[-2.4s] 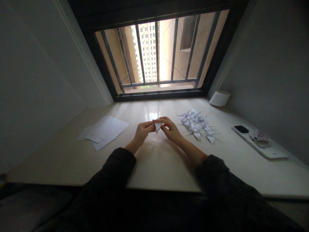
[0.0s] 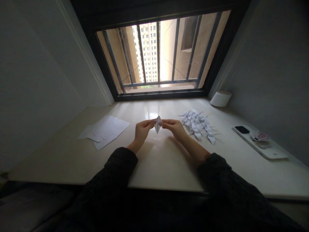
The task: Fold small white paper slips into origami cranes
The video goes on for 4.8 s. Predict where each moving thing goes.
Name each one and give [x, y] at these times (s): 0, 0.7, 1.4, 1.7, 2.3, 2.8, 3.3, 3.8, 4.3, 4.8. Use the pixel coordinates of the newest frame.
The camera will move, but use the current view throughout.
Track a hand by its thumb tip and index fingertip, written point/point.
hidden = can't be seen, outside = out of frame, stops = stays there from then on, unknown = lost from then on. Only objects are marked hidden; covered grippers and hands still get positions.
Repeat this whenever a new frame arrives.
left hand: [156, 122]/[156, 119] [159, 124]/[158, 120] [157, 123]/[158, 124] [155, 121]/[156, 122] [157, 122]/[157, 121] [155, 122]/[156, 121] [154, 121]/[155, 120] [154, 120]/[154, 119] [151, 118]/[152, 119] [148, 118]/[150, 119]
right hand: [161, 124]/[160, 121] [161, 122]/[161, 120] [159, 125]/[159, 122] [159, 123]/[158, 127] [157, 125]/[157, 129] [155, 129]/[155, 131] stops

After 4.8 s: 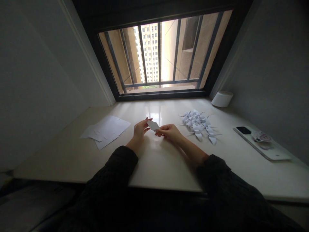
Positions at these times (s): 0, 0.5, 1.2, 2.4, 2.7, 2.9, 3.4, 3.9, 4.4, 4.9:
partly folded white paper crane: [154, 126] [153, 125] [154, 124] [161, 116] [161, 117] [162, 121] [163, 121] [165, 124] [164, 126] [162, 126]
left hand: [148, 118]/[151, 119] [148, 117]/[151, 119] [154, 120]/[155, 121] [161, 126]/[162, 125] [163, 127]/[164, 127] [161, 129]/[160, 129] [162, 127]/[161, 128] [163, 130]/[161, 131] stops
right hand: [156, 130]/[155, 132] [156, 130]/[155, 132] [156, 129]/[155, 132] [160, 122]/[160, 125] [160, 123]/[158, 124] [159, 125]/[158, 123] [160, 123]/[159, 124] [160, 123]/[160, 125] [168, 116]/[161, 122] [166, 120]/[165, 122]

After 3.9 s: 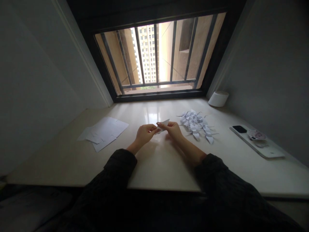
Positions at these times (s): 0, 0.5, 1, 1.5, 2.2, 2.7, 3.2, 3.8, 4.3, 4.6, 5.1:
partly folded white paper crane: [163, 125] [162, 126] [160, 126] [158, 123] [158, 126] [155, 121] [156, 123] [155, 122] stops
left hand: [161, 130]/[159, 132] [161, 131]/[160, 133] [160, 130]/[159, 133] [158, 126]/[158, 130] [157, 124]/[157, 124] [156, 124]/[155, 123] [155, 124]/[155, 124] [153, 122]/[151, 123] [154, 122]/[152, 122] [158, 127]/[157, 117] [158, 128]/[155, 117]
right hand: [158, 124]/[158, 125] [166, 116]/[159, 122] [164, 120]/[163, 123] [165, 118]/[161, 119] [159, 124]/[159, 123] [158, 125]/[158, 121] [161, 121]/[160, 119] [157, 128]/[157, 123] [159, 123]/[161, 124] [160, 123]/[160, 124] [159, 124]/[159, 127]

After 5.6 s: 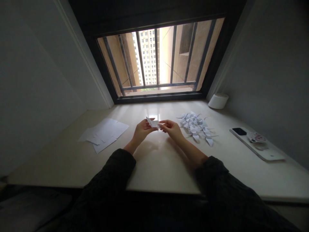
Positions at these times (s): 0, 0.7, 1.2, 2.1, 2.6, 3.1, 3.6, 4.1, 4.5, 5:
partly folded white paper crane: [153, 123] [154, 125] [154, 127] [153, 129] [153, 125] [152, 125] [151, 125] [152, 126] [152, 124] [152, 122]
left hand: [157, 130]/[154, 120] [157, 129]/[158, 124] [159, 132]/[159, 125] [155, 134]/[155, 128] [156, 127]/[151, 115] [155, 129]/[152, 118] [155, 129]/[153, 121] [155, 128]/[154, 122] [155, 127]/[154, 122] [153, 124]/[153, 120]
right hand: [159, 125]/[159, 124] [159, 128]/[157, 125] [162, 126]/[160, 125] [161, 127]/[164, 127] [161, 126]/[165, 127] [162, 125]/[162, 124] [159, 129]/[157, 125] [160, 126]/[158, 125] [160, 127]/[159, 126] [160, 124]/[158, 117]

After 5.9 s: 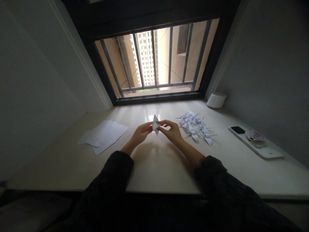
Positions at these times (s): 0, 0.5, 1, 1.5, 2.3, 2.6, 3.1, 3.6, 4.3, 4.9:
left hand: [155, 130]/[157, 123] [156, 131]/[156, 125] [156, 131]/[156, 127] [157, 132]/[158, 131] [156, 128]/[156, 123] [155, 127]/[156, 123] [155, 127]/[157, 123] [153, 127]/[154, 122] [154, 127]/[154, 123] [156, 128]/[156, 125]

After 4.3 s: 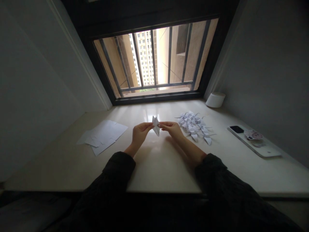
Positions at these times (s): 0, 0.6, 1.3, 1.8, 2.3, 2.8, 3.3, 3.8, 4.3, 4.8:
left hand: [154, 127]/[153, 123] [155, 127]/[155, 124] [156, 127]/[156, 127] [154, 126]/[155, 125] [154, 126]/[154, 124] [152, 125]/[153, 123] [152, 124]/[153, 123] [146, 120]/[150, 123] [151, 123]/[153, 123] [148, 122]/[151, 123]
right hand: [159, 125]/[158, 123] [158, 126]/[158, 123] [156, 128]/[156, 125] [156, 129]/[155, 127] [154, 130]/[156, 133] [154, 130]/[156, 134] [154, 130]/[156, 133] [154, 131]/[156, 134] [154, 131]/[157, 135] [153, 131]/[157, 136]

